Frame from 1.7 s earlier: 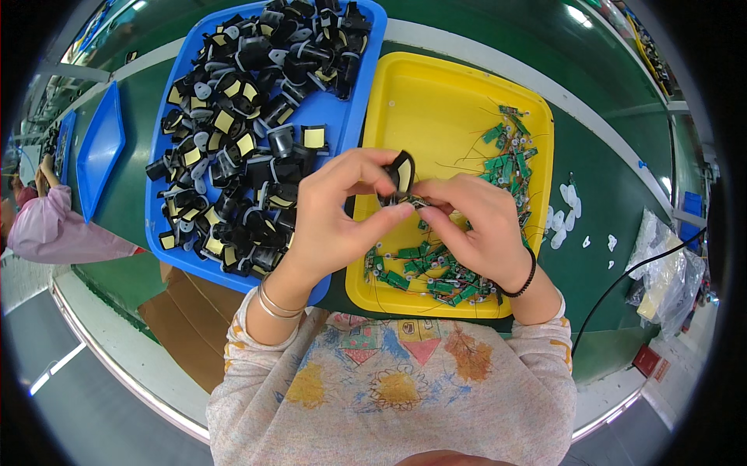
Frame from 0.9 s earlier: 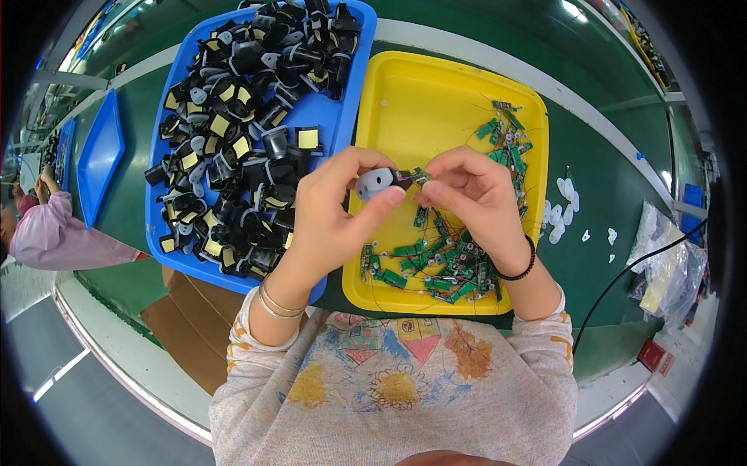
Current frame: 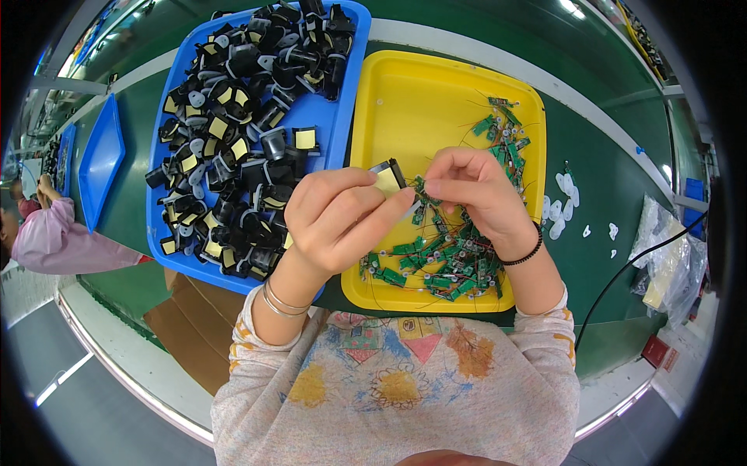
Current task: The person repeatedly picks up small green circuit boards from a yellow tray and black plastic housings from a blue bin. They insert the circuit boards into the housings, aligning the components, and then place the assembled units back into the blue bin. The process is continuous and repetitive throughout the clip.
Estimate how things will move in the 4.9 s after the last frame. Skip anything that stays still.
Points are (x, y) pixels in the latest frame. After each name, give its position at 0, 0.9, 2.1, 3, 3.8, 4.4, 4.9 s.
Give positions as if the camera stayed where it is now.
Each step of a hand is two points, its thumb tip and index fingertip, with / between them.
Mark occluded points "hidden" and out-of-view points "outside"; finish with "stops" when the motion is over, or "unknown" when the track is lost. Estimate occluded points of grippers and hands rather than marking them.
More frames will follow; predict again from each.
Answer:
black plastic housing with grey cap: (388, 178) (402, 176) (415, 172) (404, 180) (398, 178) (388, 184) (395, 183)
green circuit board with wires: (421, 189) (432, 176) (427, 210) (426, 208) (418, 207) (419, 201) (418, 197)
left hand: (374, 202)/(399, 193) (404, 196)/(395, 167) (409, 209)/(406, 185) (392, 202)/(392, 188) (396, 206)/(383, 189) (392, 198)/(383, 149) (401, 201)/(394, 152)
right hand: (431, 185)/(428, 181) (443, 174)/(445, 168) (421, 215)/(438, 208) (410, 217)/(424, 201) (414, 216)/(422, 200) (427, 206)/(428, 190) (427, 202)/(429, 183)

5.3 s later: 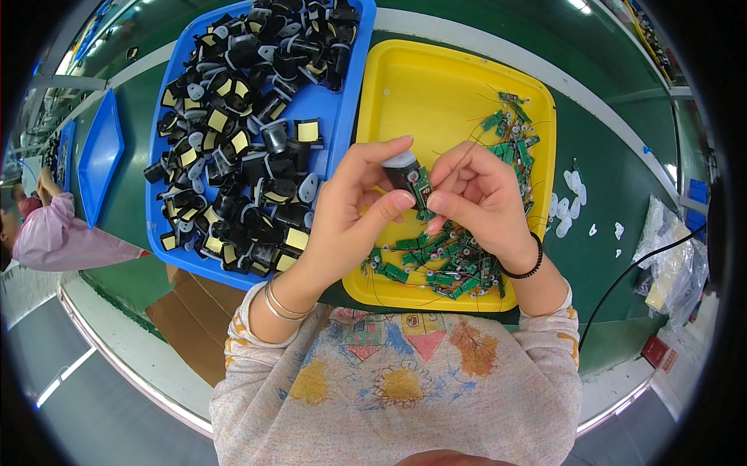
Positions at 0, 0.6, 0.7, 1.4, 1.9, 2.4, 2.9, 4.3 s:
black plastic housing with grey cap: (404, 177) (403, 177) (401, 175) (349, 142) (379, 160) (385, 156) (400, 173) (408, 166)
green circuit board with wires: (421, 192) (423, 195) (422, 193) (433, 183) (649, 185) hidden hidden hidden
left hand: (409, 198)/(404, 144) (412, 198)/(402, 145) (412, 196)/(398, 145) (359, 157)/(335, 118) (387, 175)/(378, 143) (393, 172)/(386, 144) (406, 191)/(403, 161) (401, 198)/(401, 163)
right hand: (431, 199)/(435, 182) (433, 202)/(430, 195) (431, 199)/(429, 191) (443, 192)/(441, 186) (653, 194)/(661, 182) unknown

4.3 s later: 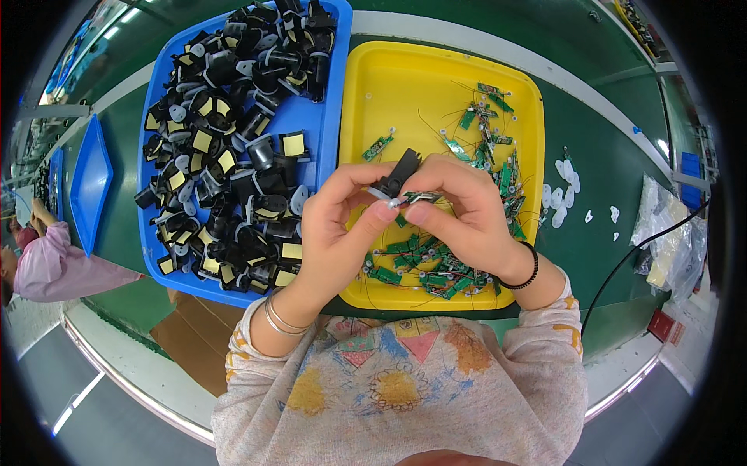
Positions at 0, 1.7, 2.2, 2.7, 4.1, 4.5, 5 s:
black plastic housing with grey cap: (398, 175) (443, 192) (441, 187) (400, 190) (391, 208) (415, 4) outside
green circuit board with wires: (420, 198) (427, 233) (426, 220) (407, 197) (399, 204) hidden hidden
black plastic housing with grey cap: (293, 144) (293, 144) (293, 144) (293, 144) (293, 144) (293, 145) (300, 128)
left hand: (393, 208)/(390, 172) (387, 227)/(379, 213) (393, 226)/(388, 199) (384, 199)/(364, 160) (391, 210)/(386, 153) (293, 159)/(283, 143) (306, 150)/(298, 138)
right hand: (406, 212)/(406, 193) (405, 235)/(417, 226) (413, 224)/(418, 212) (414, 204)/(414, 190) (409, 216)/(413, 205) (434, 13)/(436, 10) (396, 138)/(386, 134)

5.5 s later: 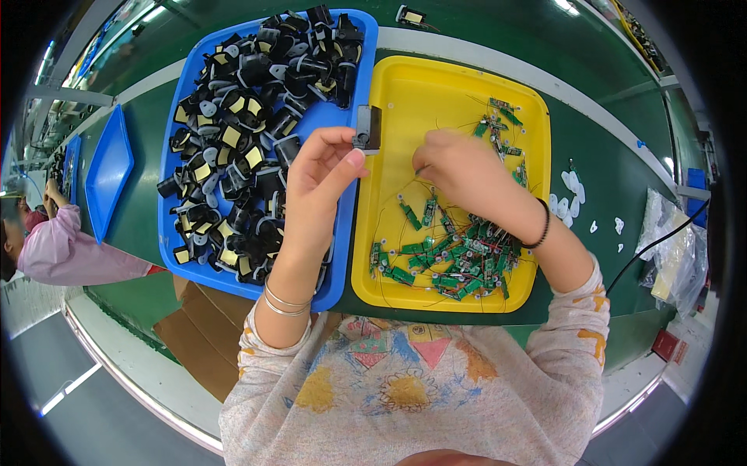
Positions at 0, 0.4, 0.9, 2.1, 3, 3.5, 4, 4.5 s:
black plastic housing with grey cap: (368, 128) (416, 158) (421, 164) (406, 171) (395, 169) (405, 178) (413, 178) (412, 176)
green circuit board with wires: (420, 172) (446, 175) (454, 175) (435, 190) (431, 185) (435, 191) (437, 183) (430, 184)
left hand: (358, 154)/(357, 136) (406, 190)/(407, 164) (414, 204)/(410, 175) (392, 199)/(390, 182) (399, 197)/(385, 171) (408, 198)/(397, 151) (409, 195)/(406, 153) (411, 197)/(404, 150)
right hand: (428, 168)/(421, 153) (452, 194)/(458, 174) (457, 182)/(454, 172) (444, 194)/(436, 185) (425, 204)/(430, 184) (440, 192)/(437, 183) (439, 186)/(436, 174) (432, 192)/(432, 182)

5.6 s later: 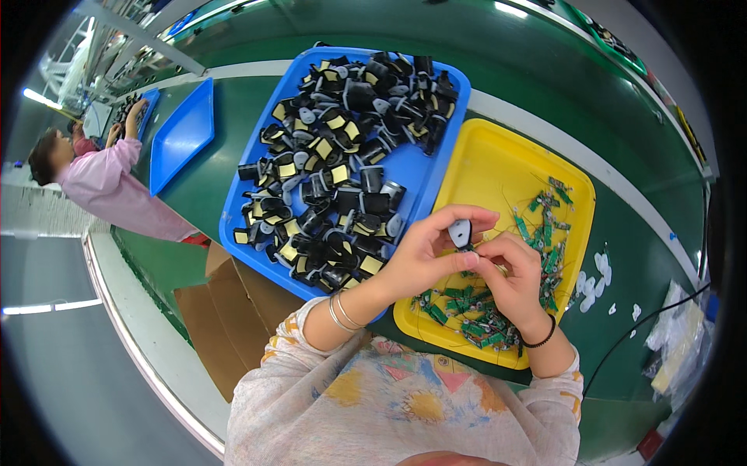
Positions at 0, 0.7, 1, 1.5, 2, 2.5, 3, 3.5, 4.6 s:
black plastic housing with grey cap: (461, 235) (511, 87) (500, 91) (495, 94) stops
black plastic housing with grey cap: (392, 196) (392, 196) (373, 175) (424, 194) (462, 217) (491, 250) (469, 232) (472, 235) (479, 252)
green circuit board with wires: hidden (478, 263) (478, 263) (477, 262) (494, 250) (517, 232) (502, 256) (498, 263) (495, 279)
left hand: (476, 261)/(486, 214) (418, 218)/(412, 205) (400, 214)/(406, 194) (428, 200)/(422, 186) (445, 215)/(441, 198) (478, 261)/(480, 252) (476, 271)/(463, 234) (480, 276)/(461, 240) (475, 283)/(464, 258)
right hand: (472, 262)/(476, 253) (524, 98)/(525, 95) (521, 113)/(522, 99) (480, 265)/(498, 250) (472, 261)/(476, 253) (520, 237)/(514, 216) (494, 258)/(501, 247) (483, 263)/(496, 256) (478, 277)/(486, 268)

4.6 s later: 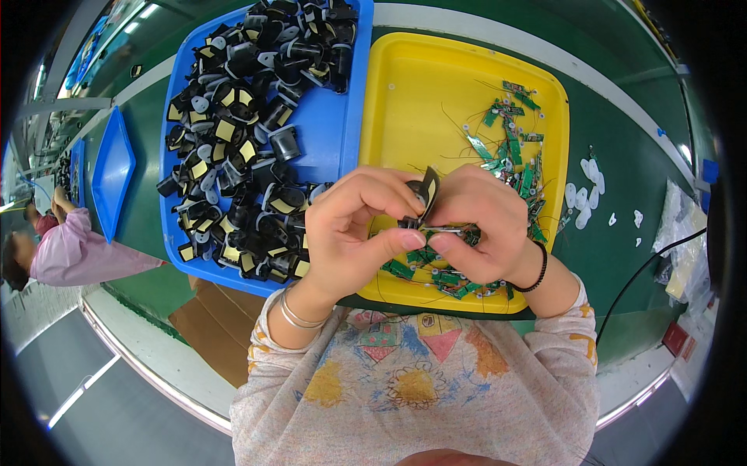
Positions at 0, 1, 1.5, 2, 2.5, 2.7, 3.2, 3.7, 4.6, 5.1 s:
black plastic housing with grey cap: (425, 198) (428, 193) (418, 176) (403, 192) (399, 180) (403, 182) (409, 182) (409, 182) (396, 158) outside
green circuit board with wires: (453, 231) (445, 227) (435, 206) (434, 200) (433, 195) (433, 192) (431, 190) (430, 192) (412, 172) hidden
left hand: (426, 243)/(404, 213) (414, 233)/(410, 209) (414, 210)/(403, 183) (403, 203)/(399, 162) (407, 191)/(403, 142) (408, 194)/(408, 143) (416, 198)/(413, 143) (414, 199)/(412, 147) (396, 186)/(386, 125) (305, 152)/(290, 127)
right hand: (430, 233)/(437, 220) (430, 229)/(435, 217) (432, 214)/(430, 198) (439, 208)/(441, 195) (441, 198)/(443, 182) (440, 194)/(443, 177) (439, 195)/(442, 180) (436, 197)/(432, 193) (426, 169)/(431, 157) (456, 0)/outside

